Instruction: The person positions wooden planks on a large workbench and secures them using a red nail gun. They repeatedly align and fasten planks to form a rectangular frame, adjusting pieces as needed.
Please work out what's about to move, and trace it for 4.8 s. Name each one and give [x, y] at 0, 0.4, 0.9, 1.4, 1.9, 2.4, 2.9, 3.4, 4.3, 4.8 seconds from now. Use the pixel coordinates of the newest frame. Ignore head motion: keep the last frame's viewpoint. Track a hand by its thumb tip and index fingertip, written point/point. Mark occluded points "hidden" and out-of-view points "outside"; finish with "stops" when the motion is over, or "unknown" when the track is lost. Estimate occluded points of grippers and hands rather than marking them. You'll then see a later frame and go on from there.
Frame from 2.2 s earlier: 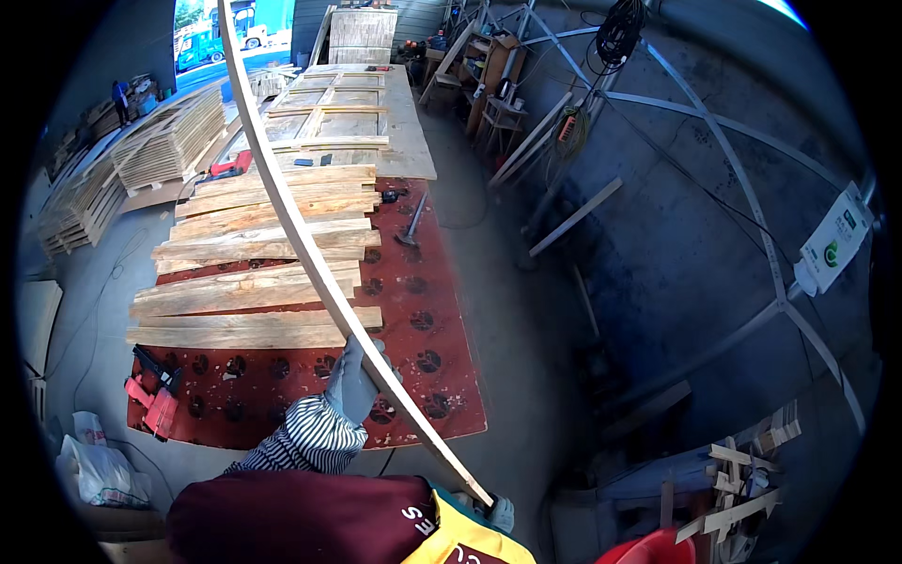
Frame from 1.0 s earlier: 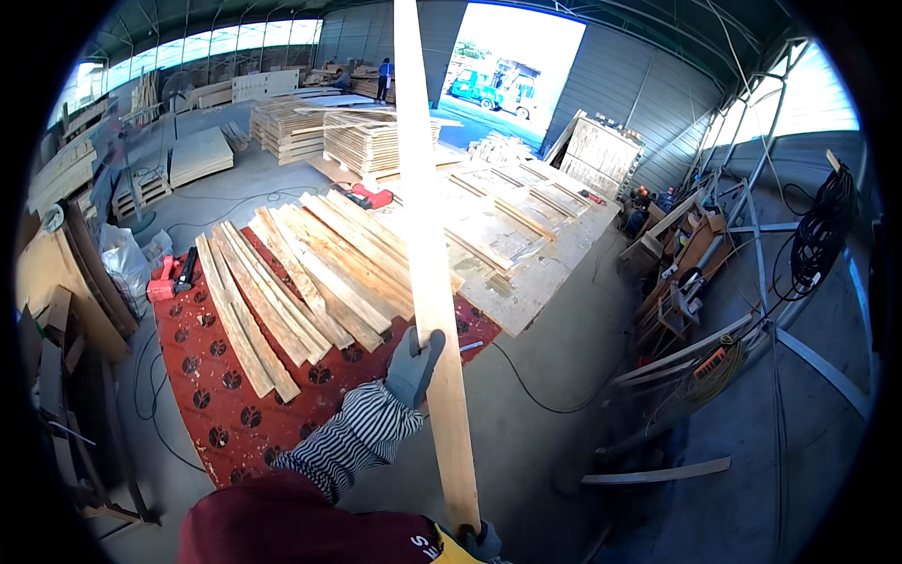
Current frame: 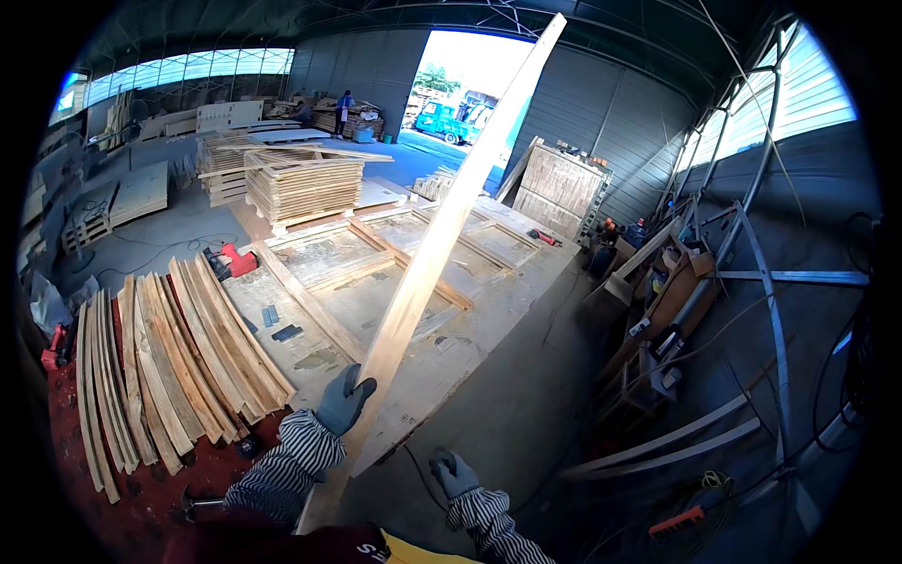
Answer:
long pale wooden plank: [423, 275] [522, 264] [563, 206] [507, 180] [476, 188] [514, 286] [518, 320] [516, 327] [573, 286] [568, 286]
left hand: [369, 382]/[363, 370] [467, 369]/[459, 367] [515, 326]/[507, 306] [471, 227]/[469, 201] [466, 170]/[498, 145] [418, 326]/[422, 294] [456, 391]/[446, 393] [435, 438]/[420, 449] [529, 321]/[532, 339] [522, 326]/[524, 343]
right hand: [431, 463]/[437, 452] [517, 288]/[514, 289] [561, 239]/[558, 255] [538, 253]/[534, 253] [546, 265]/[540, 263] [542, 271]/[544, 266] [516, 317]/[508, 328] [526, 307]/[523, 316] [577, 320]/[553, 314] [571, 320]/[549, 316]

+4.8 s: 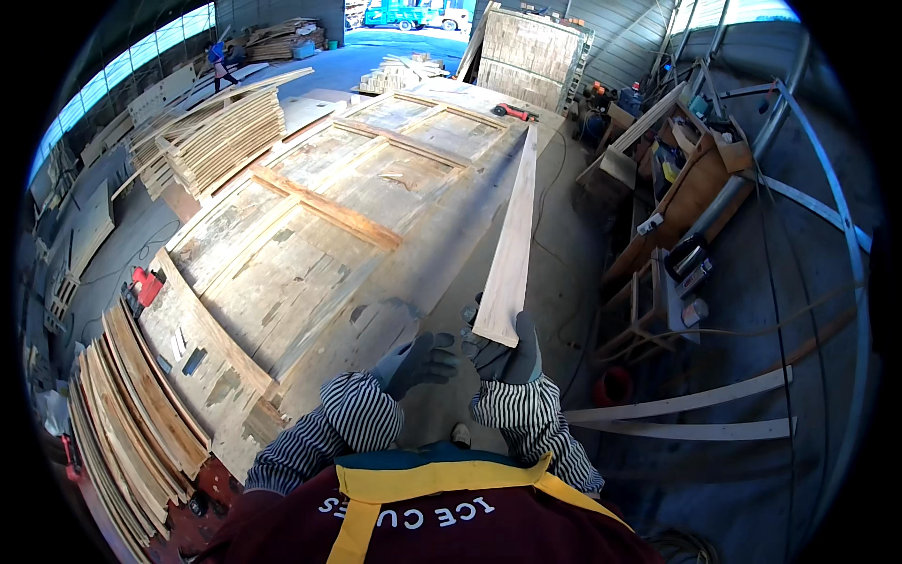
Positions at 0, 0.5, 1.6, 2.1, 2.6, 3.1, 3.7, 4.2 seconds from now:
long pale wooden plank: [514, 237] [500, 234] [549, 252] [556, 257] [507, 165] [359, 173] [437, 206] [440, 274]
left hand: [429, 331]/[449, 342] [446, 304]/[449, 312] [535, 323]/[527, 319] [555, 405]/[541, 394] [464, 216]/[462, 224] [271, 131]/[279, 136] [399, 237]/[399, 242] [422, 291]/[421, 304]
right hand: [523, 314]/[481, 302] [453, 355]/[434, 357] [543, 307]/[528, 306] [555, 300]/[556, 310] [545, 252]/[547, 246] [495, 230]/[489, 226] [452, 199]/[435, 190] [496, 201]/[477, 195]

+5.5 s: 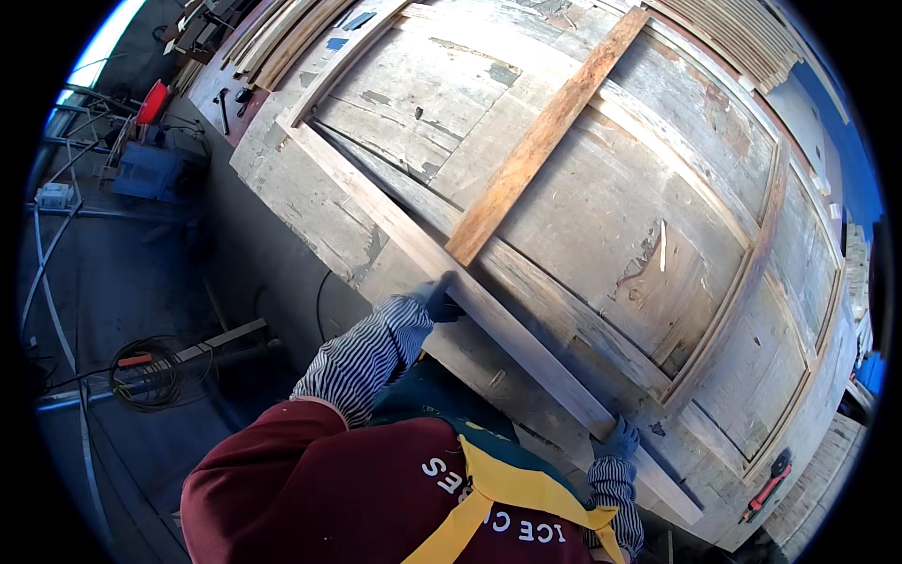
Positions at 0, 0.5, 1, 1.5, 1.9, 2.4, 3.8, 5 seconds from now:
long pale wooden plank: [486, 310] [510, 337] [547, 349] [577, 367] [526, 308] [605, 374] [602, 364] [668, 419]
short orange-brown wooden slat: [550, 130] [541, 132] [540, 113] [564, 99] stops
short grey-brown wooden slat: [744, 289] [744, 289] [744, 289] [744, 289] [760, 280] [759, 277] [750, 273] [741, 273]
left hand: [451, 274]/[454, 288] [463, 262]/[444, 218] [454, 240]/[436, 199] [627, 370]/[657, 351] [659, 394]/[671, 399] [665, 380]/[668, 389] [653, 375]/[664, 387] [668, 471]/[691, 454]
right hand: [591, 438]/[620, 415] [586, 433]/[615, 411] [597, 421]/[626, 399] [605, 415]/[632, 392] [601, 405]/[624, 390] [604, 393]/[626, 371] [608, 388]/[619, 371] [715, 494]/[719, 494]

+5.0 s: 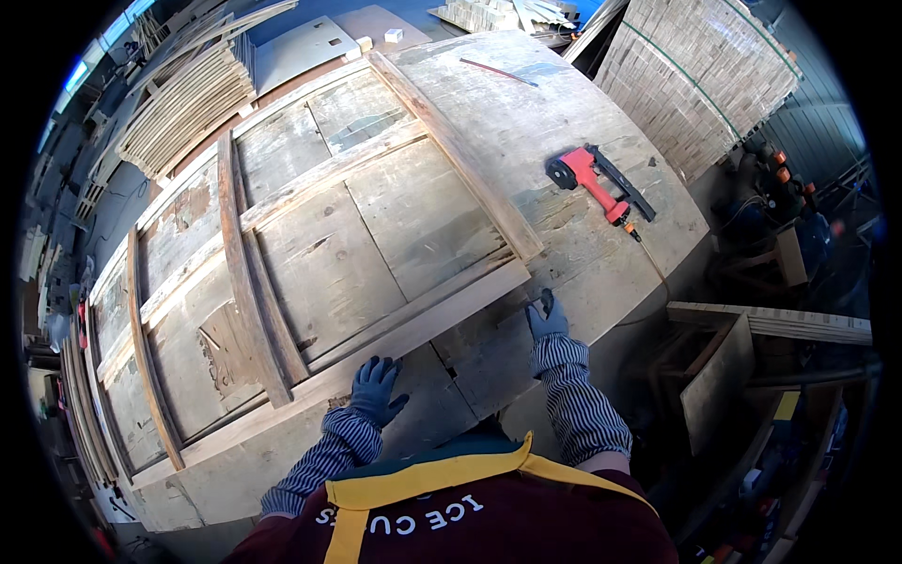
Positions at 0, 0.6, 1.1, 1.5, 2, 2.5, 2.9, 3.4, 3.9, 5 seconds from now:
long pale wooden plank: [279, 409] [302, 384] [308, 370] [315, 365] [267, 410] [240, 421] [235, 430] [238, 414] [304, 387] [351, 326]
short tan wooden slat: [454, 148] [449, 158] [458, 171] [461, 173] [434, 136] [422, 122] [422, 122] [422, 122] [422, 122] [457, 178]
left hand: [407, 398]/[398, 362] [456, 335]/[441, 303] [451, 329]/[437, 296] [455, 326]/[442, 293] [454, 322]/[431, 293] [276, 408]/[280, 418] [280, 411]/[284, 411] [282, 405]/[284, 406] [285, 430]/[278, 436] [506, 285]/[482, 255]
right hand: [527, 305]/[545, 291] [507, 265]/[528, 238] [507, 268]/[529, 242] [510, 265]/[532, 240] [515, 264]/[532, 237] [500, 285]/[488, 247] [499, 283]/[482, 253] [504, 291]/[492, 254] [511, 296]/[510, 259] [521, 265]/[522, 262]

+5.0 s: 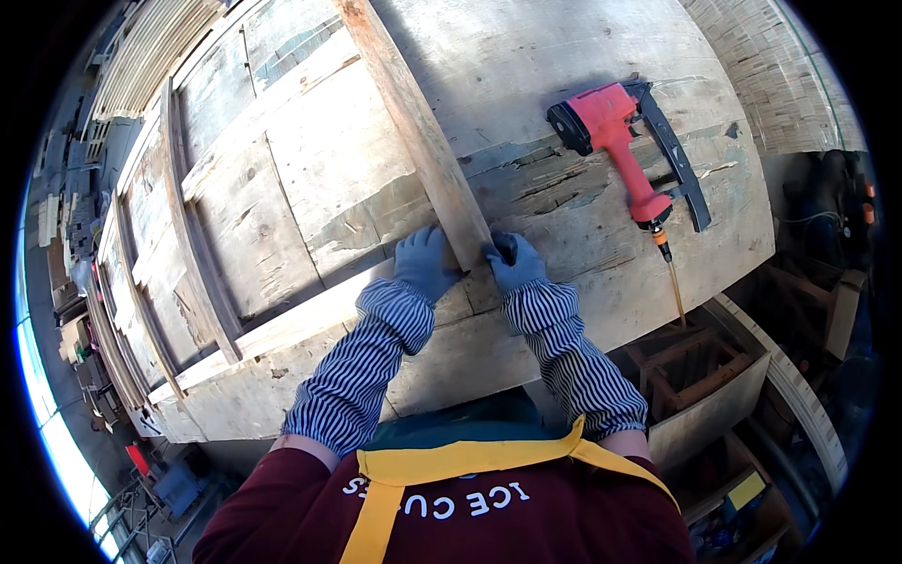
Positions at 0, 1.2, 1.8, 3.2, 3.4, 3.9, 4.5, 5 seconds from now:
short tan wooden slat: [409, 113] [399, 114] [399, 112] [406, 106] [397, 96] [402, 119] [384, 113] [381, 119]
left hand: [461, 275]/[438, 227] [441, 279]/[415, 232] [450, 277]/[428, 237] [455, 280]/[431, 235] [456, 284]/[430, 238] [460, 283]/[428, 231] [432, 284]/[404, 237] [428, 287]/[402, 241]
right hand: [487, 252]/[497, 240] [495, 280]/[491, 244] [496, 282]/[491, 247] [474, 225]/[485, 218] [471, 226]/[484, 222] [499, 274]/[510, 238] [496, 249]/[500, 225] [484, 264]/[490, 240]

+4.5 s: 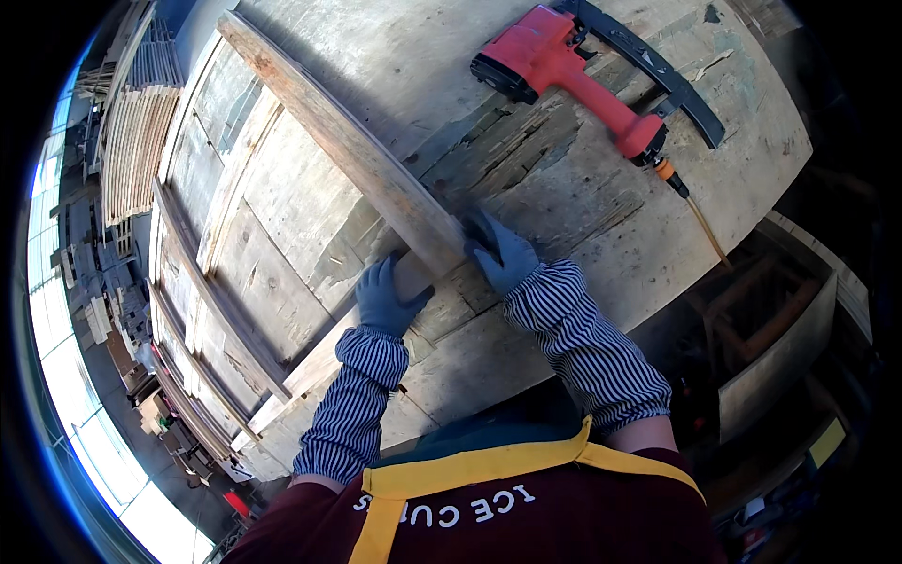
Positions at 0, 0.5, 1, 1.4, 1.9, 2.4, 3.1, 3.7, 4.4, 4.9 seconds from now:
short tan wooden slat: [338, 138] [338, 145] [341, 146] [341, 142] [344, 143] [349, 123] stops
thin red metal pry bar: outside outside outside outside outside outside outside outside [548, 246] [526, 202]
left hand: [430, 292]/[390, 253] [429, 296]/[390, 258] [428, 294]/[392, 256] [432, 290]/[394, 250] [432, 297]/[395, 260] [467, 278]/[419, 245] [374, 179]/[336, 160] [371, 179]/[331, 158] [435, 279]/[395, 239] [451, 264]/[415, 234]
right hand: [476, 241]/[477, 212] [467, 261]/[469, 233] [466, 263]/[470, 234] [461, 270]/[473, 227] [470, 275]/[474, 241] [545, 229]/[552, 191] outside outside [569, 337]/[578, 304] [487, 275]/[493, 215]

